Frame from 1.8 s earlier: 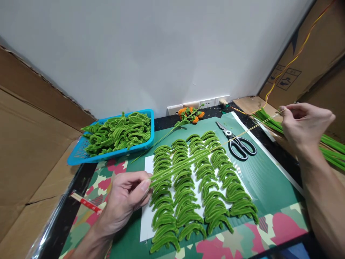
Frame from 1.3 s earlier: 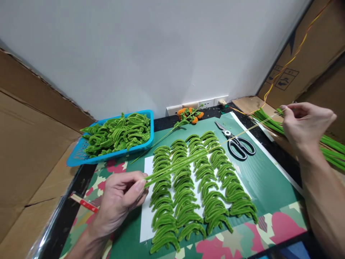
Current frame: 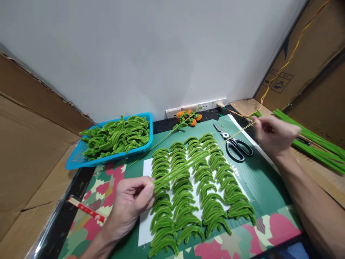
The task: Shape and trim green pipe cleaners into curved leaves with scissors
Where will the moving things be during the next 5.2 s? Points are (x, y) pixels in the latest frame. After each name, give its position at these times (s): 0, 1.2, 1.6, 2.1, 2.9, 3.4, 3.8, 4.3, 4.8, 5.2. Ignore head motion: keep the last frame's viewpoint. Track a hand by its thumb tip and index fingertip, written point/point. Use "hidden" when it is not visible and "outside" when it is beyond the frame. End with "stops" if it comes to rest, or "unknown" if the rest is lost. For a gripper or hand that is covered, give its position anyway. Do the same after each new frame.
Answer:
folded green pipe cleaner: (183, 168) (184, 166) (187, 167) (194, 170) (177, 221) (176, 171) (187, 177) (185, 193) (188, 184) (179, 175)
yellow rubber band: (237, 133) (202, 154) (191, 170) (191, 181) (180, 230) (205, 160) (209, 162) (209, 201) (217, 177) (211, 161)
left hand: (155, 184)/(147, 204) (162, 185)/(158, 203) (168, 192)/(170, 204) (171, 195)/(173, 203) (168, 193)/(173, 193) (122, 165)/(129, 170) (173, 192)/(176, 180) (177, 196)/(183, 184) (189, 221)/(184, 176) (164, 193)/(176, 209)
right hand: (251, 120)/(252, 124) (200, 170)/(194, 171) (195, 178)/(189, 182) (192, 201)/(189, 203) (194, 239)/(207, 234) (213, 163)/(217, 174) (217, 166)/(219, 179) (224, 210)/(228, 228) (236, 193)/(233, 213) (226, 171)/(223, 187)

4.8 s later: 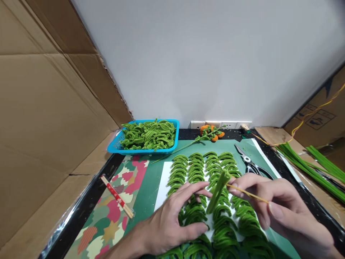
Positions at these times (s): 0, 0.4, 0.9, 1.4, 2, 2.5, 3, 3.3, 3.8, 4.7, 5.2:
folded green pipe cleaner: (218, 191) (206, 181) (181, 158) (195, 178) (200, 174) (207, 182) (200, 183) (200, 177) (198, 181) (200, 176) (203, 173)
yellow rubber band: (247, 193) (241, 177) (269, 139) (274, 155) stops
left hand: (204, 230)/(204, 184) (189, 193)/(193, 213) (176, 170)/(174, 183) (185, 182)/(189, 177) (186, 189)/(195, 174) (188, 195)/(198, 188) (186, 190)/(192, 187) (185, 184)/(188, 176) (182, 175)/(181, 175) (180, 173)/(181, 165) (182, 176)/(186, 172)
right hand: (269, 213)/(263, 232) (256, 190)/(251, 205) (272, 145)/(266, 143) (234, 170)/(227, 154) (223, 188)/(222, 184) (222, 183)/(221, 183) (225, 183)/(222, 182) (224, 183)/(222, 182) (219, 192)/(221, 192) (222, 187)/(224, 190) (225, 185)/(224, 185)

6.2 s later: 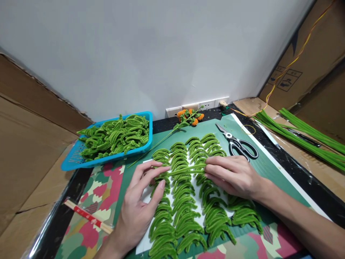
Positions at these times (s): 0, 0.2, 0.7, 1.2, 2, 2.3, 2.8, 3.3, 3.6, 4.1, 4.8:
folded green pipe cleaner: (184, 170) (184, 170) (185, 170) (183, 171) (177, 180) (180, 181) (180, 178) (177, 181) (180, 174) hidden (139, 75)
left hand: (162, 180)/(170, 171) (163, 180)/(164, 165) (163, 179)/(162, 165) (159, 176)/(158, 175) (154, 170)/(153, 177) (155, 172)/(154, 182) (154, 171)/(153, 182) (148, 171)/(150, 179) (151, 168)/(153, 176) unknown
right hand: (207, 175)/(207, 174) (208, 174)/(208, 173) (210, 173)/(209, 172) (209, 175)/(208, 174) (210, 187)/(203, 190) (211, 187)/(207, 189) (209, 185)/(211, 191) (208, 188)/(210, 199) (208, 177)/(208, 185) (190, 53)/(194, 78) (186, 83)/(187, 95)

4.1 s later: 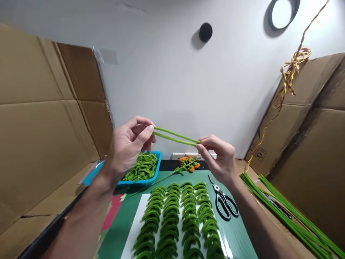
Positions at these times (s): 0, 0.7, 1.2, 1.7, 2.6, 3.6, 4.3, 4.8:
folded green pipe cleaner: (177, 137) (178, 145) (180, 143) (186, 143) (180, 142) (182, 140) (190, 146) (188, 142)
left hand: (155, 128)/(154, 132) (163, 142)/(161, 143) (165, 140)/(164, 149) (177, 150)/(180, 151) (183, 152)/(180, 165) (174, 143)/(162, 160) (183, 148)/(182, 160) (182, 148)/(180, 161)
right hand: (197, 149)/(198, 155) (195, 151)/(194, 155) (198, 145)/(196, 148) (198, 138)/(200, 143) (184, 138)/(186, 138) (185, 135)/(183, 129) (204, 131)/(202, 139) (195, 130)/(195, 133)

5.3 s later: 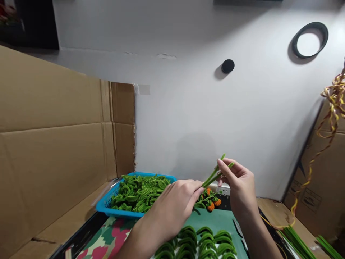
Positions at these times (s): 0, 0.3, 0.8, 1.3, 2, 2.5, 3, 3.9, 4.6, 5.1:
folded green pipe cleaner: (213, 176) (214, 176) (220, 180) (211, 179) (216, 174) (210, 183) (207, 180) (197, 170) (183, 171) (183, 180)
left hand: (204, 188)/(206, 199) (208, 188)/(200, 206) (213, 195)/(202, 216) (207, 191)/(193, 210) (205, 191)/(193, 209) (203, 191)/(189, 209) (194, 185)/(180, 199) (188, 182)/(189, 175) (184, 174)/(186, 172) (187, 180)/(175, 192)
right hand: (218, 162)/(218, 163) (213, 166)/(213, 161) (229, 158)/(225, 156) (224, 160)/(219, 157) (206, 175)/(208, 178) (215, 169)/(214, 173) (224, 168)/(222, 170) (225, 170)/(220, 169) (207, 195)/(202, 195) (206, 192)/(197, 190)

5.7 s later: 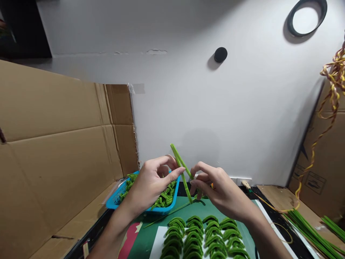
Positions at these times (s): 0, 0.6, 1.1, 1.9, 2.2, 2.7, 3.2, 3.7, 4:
folded green pipe cleaner: (181, 165) (182, 161) (181, 155) (187, 154) (187, 151) (190, 168) (189, 167) (189, 161) (189, 159)
left hand: (184, 170)/(176, 175) (182, 170)/(180, 167) (179, 166)/(172, 168) (171, 162)/(167, 164) (181, 167)/(177, 158) (181, 164)/(182, 165) (179, 164)/(177, 163) (173, 159)/(172, 159) (172, 158)/(171, 157)
right hand: (193, 183)/(194, 184) (193, 183)/(192, 188) (195, 178)/(199, 189) (213, 170)/(219, 186) (209, 172)/(215, 188) (205, 170)/(209, 190) (204, 174)/(204, 181) (206, 174)/(201, 161) (206, 175)/(202, 164)

